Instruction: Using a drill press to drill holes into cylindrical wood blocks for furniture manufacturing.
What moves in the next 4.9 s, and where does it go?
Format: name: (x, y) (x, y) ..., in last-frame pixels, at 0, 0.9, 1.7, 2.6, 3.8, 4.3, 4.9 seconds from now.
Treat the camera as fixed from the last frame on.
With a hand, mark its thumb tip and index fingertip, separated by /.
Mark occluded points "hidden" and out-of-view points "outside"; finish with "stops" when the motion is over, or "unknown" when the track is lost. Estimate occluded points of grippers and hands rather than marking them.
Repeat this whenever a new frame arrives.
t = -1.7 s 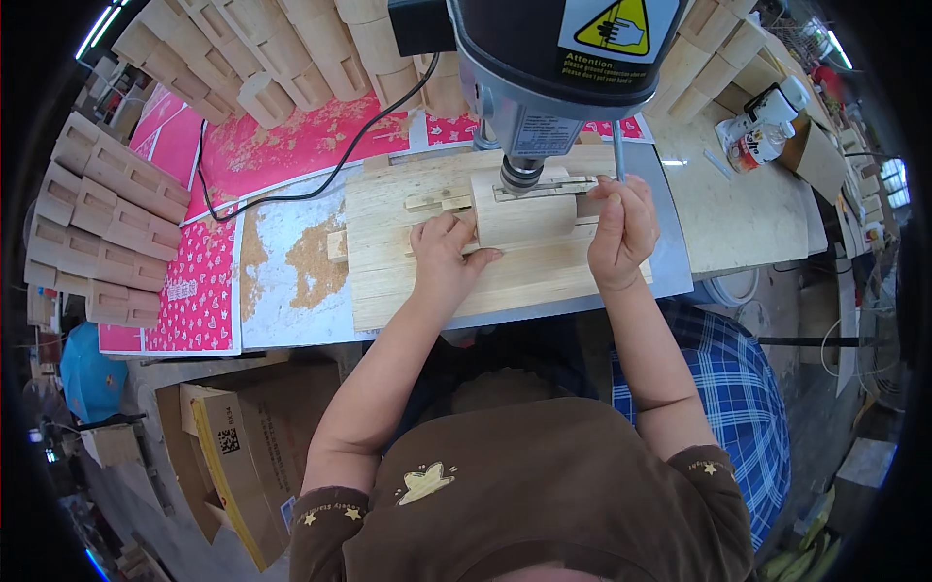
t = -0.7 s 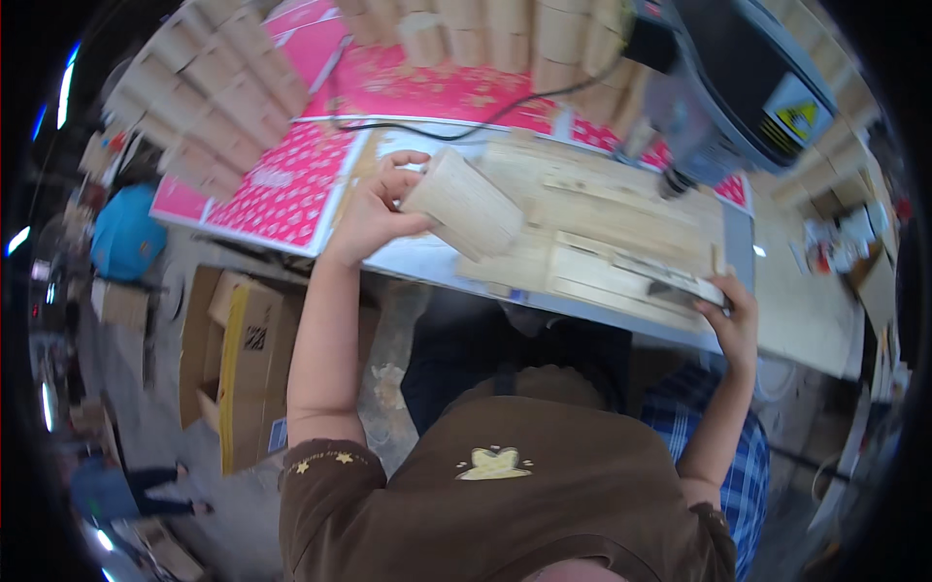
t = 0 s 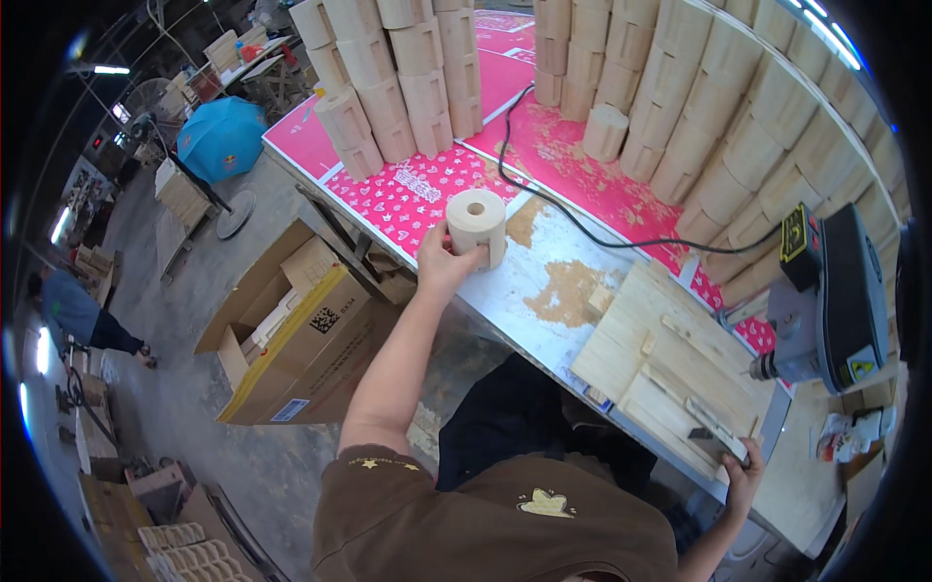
grooved cylindrical wood block: (476, 227) (328, 76) stops
grooved cylindrical wood block: (604, 132) (604, 132) (593, 141) (654, 411) (675, 437) (704, 369) (698, 367)
wooden drilling jig with guide arm: (696, 423) (696, 446) (679, 461) (709, 445) (708, 464) (738, 399) (735, 401)
left hand: (481, 245)/(453, 218) (359, 101)/(310, 98) (591, 153)/(576, 128) (658, 401)/(662, 377) (631, 345)/(625, 329) (662, 395)/(677, 350) (652, 386)/(667, 358)
right hand: (725, 459)/(734, 445) (721, 477)/(731, 468) (707, 488)/(719, 469) (723, 457)/(731, 442) (717, 472)/(728, 458) (742, 408)/(752, 395) (882, 305)/(867, 308)

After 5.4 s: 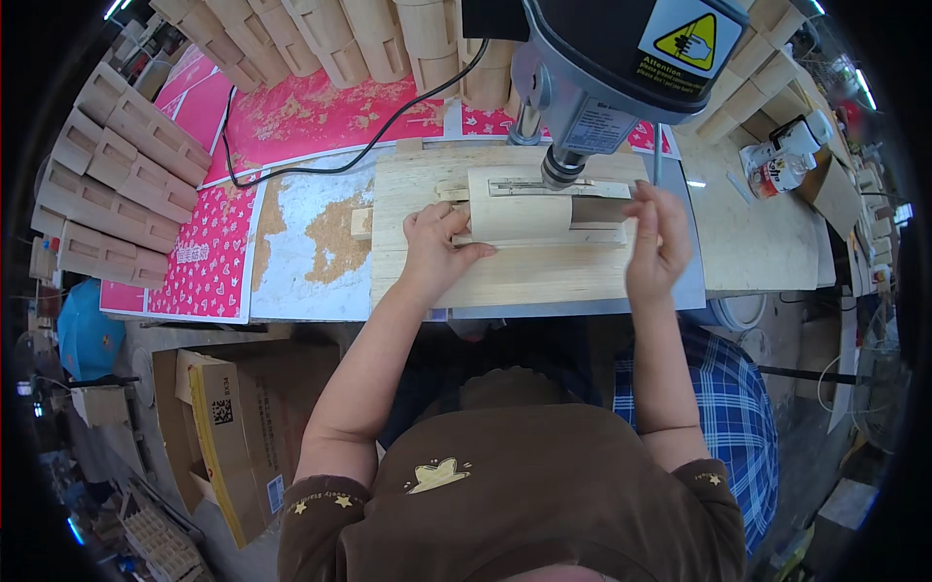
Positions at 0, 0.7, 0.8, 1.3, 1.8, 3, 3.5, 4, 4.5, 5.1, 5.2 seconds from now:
grooved cylindrical wood block: (520, 205) (553, 203) (548, 204) (548, 205) (551, 204) (546, 240) (548, 201) (520, 204) (508, 205) (514, 205) (516, 205)
wooden drilling jig with guide arm: (594, 208) (625, 209) (622, 208) (622, 209) (624, 210) (612, 246) (610, 208) (585, 206) (588, 208) stops
drill press metal feed handle: (657, 153) (710, 77) (692, 133) (679, 148) hidden hidden hidden hidden (702, 59) (654, 159) (657, 156)
left hand: (487, 256)/(478, 225) (521, 248)/(513, 218) (516, 250)/(508, 221) (519, 251)/(512, 221) (523, 245)/(515, 216) (510, 278)/(496, 239) (505, 270)/(496, 213) (489, 258)/(472, 205) (484, 256)/(472, 226) stops
right hand: (650, 203)/(639, 189) (718, 13)/(706, 32) (724, 125)/(699, 128) (701, 176)/(688, 167) (651, 145)/(651, 120) (616, 251)/(627, 224) (610, 217)/(617, 185) (588, 212)/(595, 160) (728, 29)/(719, 20) (646, 200)/(639, 191) (640, 193)/(635, 183)

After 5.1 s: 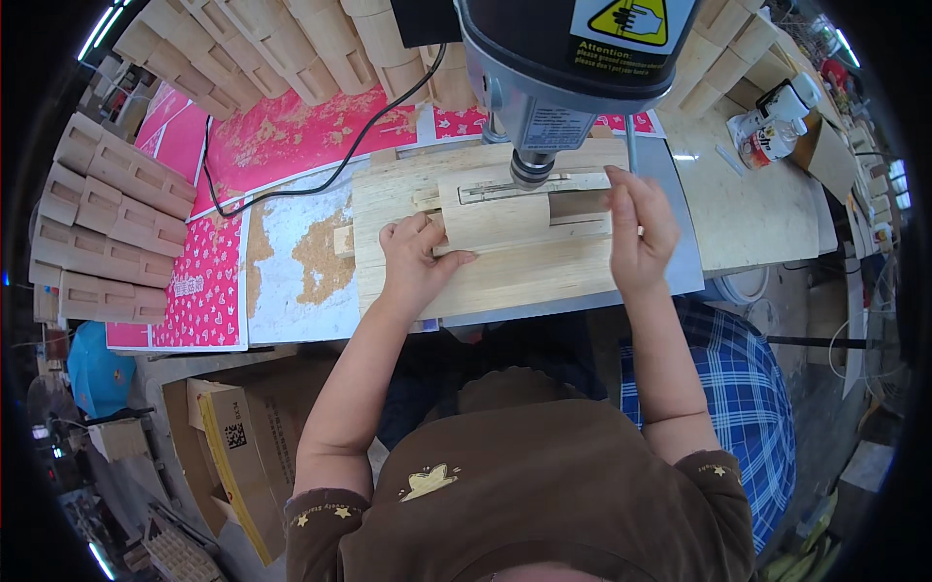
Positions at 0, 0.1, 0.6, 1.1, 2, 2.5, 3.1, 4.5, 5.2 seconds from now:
grooved cylindrical wood block: (495, 205) (497, 204) (534, 201) (533, 201) (513, 223) (402, 292) (466, 289) (505, 201) (522, 199)
wooden drilling jig with guide arm: (575, 202) (577, 202) (611, 200) (597, 199) (583, 218) (541, 274) (560, 273) (584, 202) (599, 199)
drill press metal feed handle: (631, 144) (633, 141) (633, 142) (632, 143) hidden hidden hidden (698, 98) (691, 43)
left hand: (467, 260)/(457, 232) (468, 258)/(458, 230) (503, 253)/(493, 217) (502, 252)/(493, 224) (485, 268)/(472, 245) (362, 293)/(372, 308) (437, 285)/(429, 302) (474, 259)/(457, 213) (494, 254)/(479, 209)
right hand: (625, 189)/(617, 180) (619, 183)/(613, 172) outside (615, 189)/(608, 178) (594, 216)/(599, 192) (591, 262)/(595, 239) (590, 271)/(596, 243) (724, 59)/(700, 53) outside/(678, 6)

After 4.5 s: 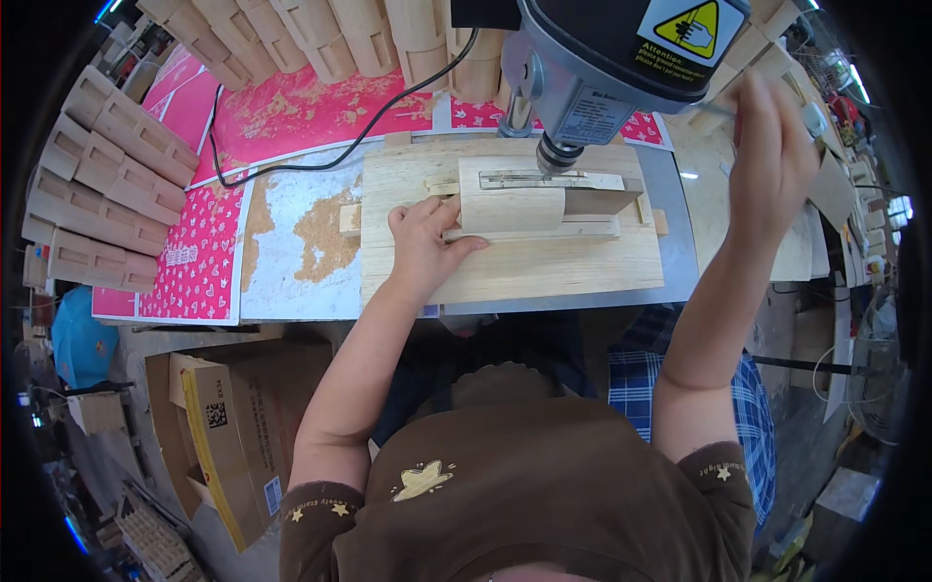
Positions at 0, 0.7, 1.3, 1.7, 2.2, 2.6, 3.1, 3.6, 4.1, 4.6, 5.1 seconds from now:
grooved cylindrical wood block: (511, 195) (530, 195) (536, 190) (544, 203) (536, 194) (302, 246) (228, 261) (36, 269) (38, 242) (37, 252) (28, 272)
wooden drilling jig with guide arm: (590, 202) (604, 200) (605, 194) (621, 202) (604, 198) (570, 251) (572, 240) (591, 252) (600, 261) (581, 263) (572, 272)
drill press metal feed handle: (714, 109) (712, 58) (643, 141) (705, 120) hidden hidden hidden hidden hidden hidden hidden
left hand: (476, 251)/(463, 203) (496, 247)/(485, 201) (503, 242)/(488, 211) (518, 242)/(501, 205) (512, 236)/(495, 206) (321, 270)/(298, 236) (275, 266)/(232, 260) (63, 259)/(49, 273) (50, 240)/(42, 263) (61, 241)/(45, 274) outside
right hand: (742, 76)/(719, 69) (724, 16)/(703, 24) (641, 188)/(631, 178) (721, 110)/(707, 99) (621, 188)/(624, 160) (628, 265)/(633, 243) (631, 260)/(640, 230) (641, 267)/(648, 241) (651, 284)/(660, 256) (632, 290)/(641, 266) (619, 293)/(629, 275)

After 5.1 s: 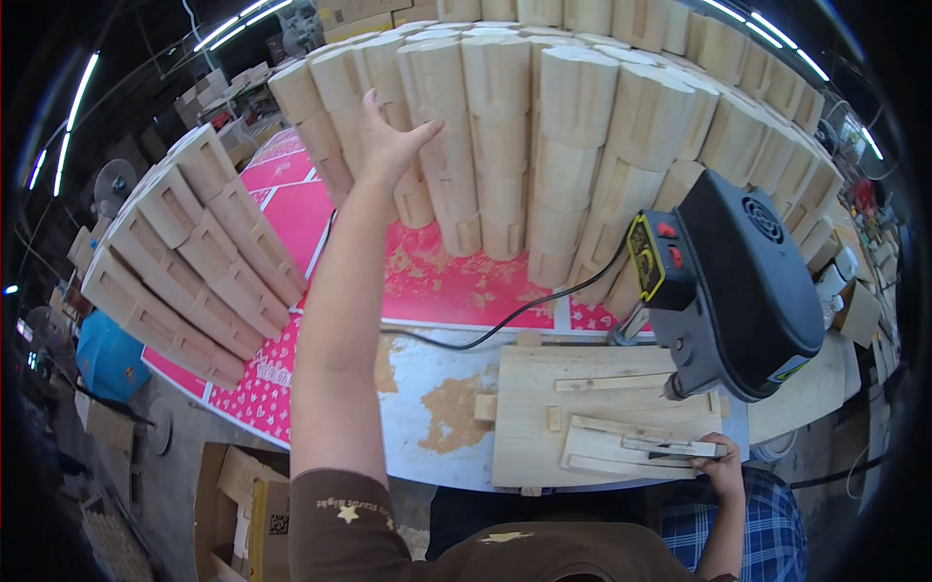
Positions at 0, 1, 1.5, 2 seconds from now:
grooved cylindrical wood block: (434, 77) (535, 447) (568, 443) (600, 434)
wooden drilling jig with guide arm: (654, 450) (660, 404) (649, 403) (668, 400)
left hand: (437, 125)/(369, 94) (526, 469)/(498, 403) (544, 474)/(542, 404) (569, 460)/(580, 392)
right hand: (689, 465)/(698, 450) (702, 406)/(703, 379) (692, 401)/(693, 380) (704, 400)/(704, 380)

